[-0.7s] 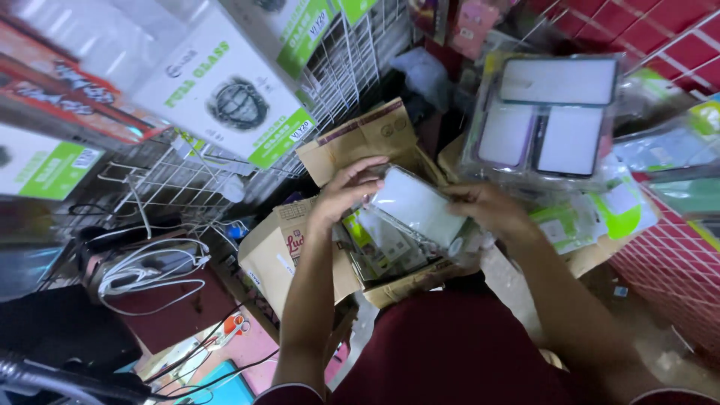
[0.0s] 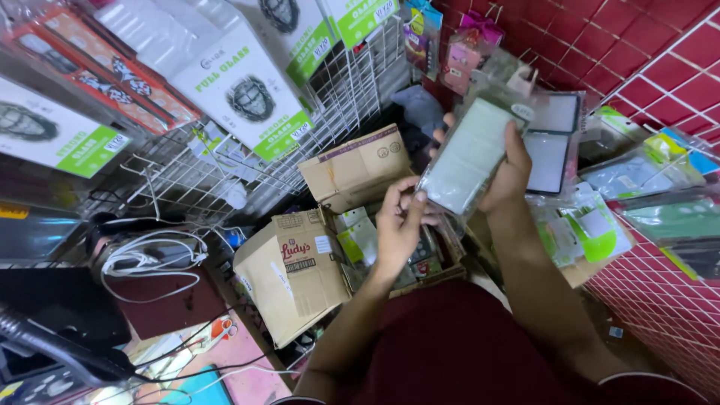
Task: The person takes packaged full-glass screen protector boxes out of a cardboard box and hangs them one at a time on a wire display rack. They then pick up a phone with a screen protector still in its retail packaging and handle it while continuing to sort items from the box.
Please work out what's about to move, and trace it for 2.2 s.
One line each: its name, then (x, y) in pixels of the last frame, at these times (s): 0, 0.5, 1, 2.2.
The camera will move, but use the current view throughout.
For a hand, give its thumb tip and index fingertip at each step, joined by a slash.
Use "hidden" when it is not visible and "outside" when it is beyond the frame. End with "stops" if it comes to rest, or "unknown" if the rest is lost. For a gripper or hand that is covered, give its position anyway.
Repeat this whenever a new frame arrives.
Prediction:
phone case with white insert: (470, 155) (463, 150) (471, 150) (388, 201)
clear plastic packaging sleeve: (476, 146) (470, 144) (480, 141) (515, 131)
left hand: (422, 195)/(422, 181) (405, 204)/(392, 196) (423, 190)/(426, 186) (345, 222)/(347, 216)
right hand: (520, 124)/(469, 107) (529, 120)/(473, 100) (543, 132)/(482, 101) (564, 112)/(531, 89)

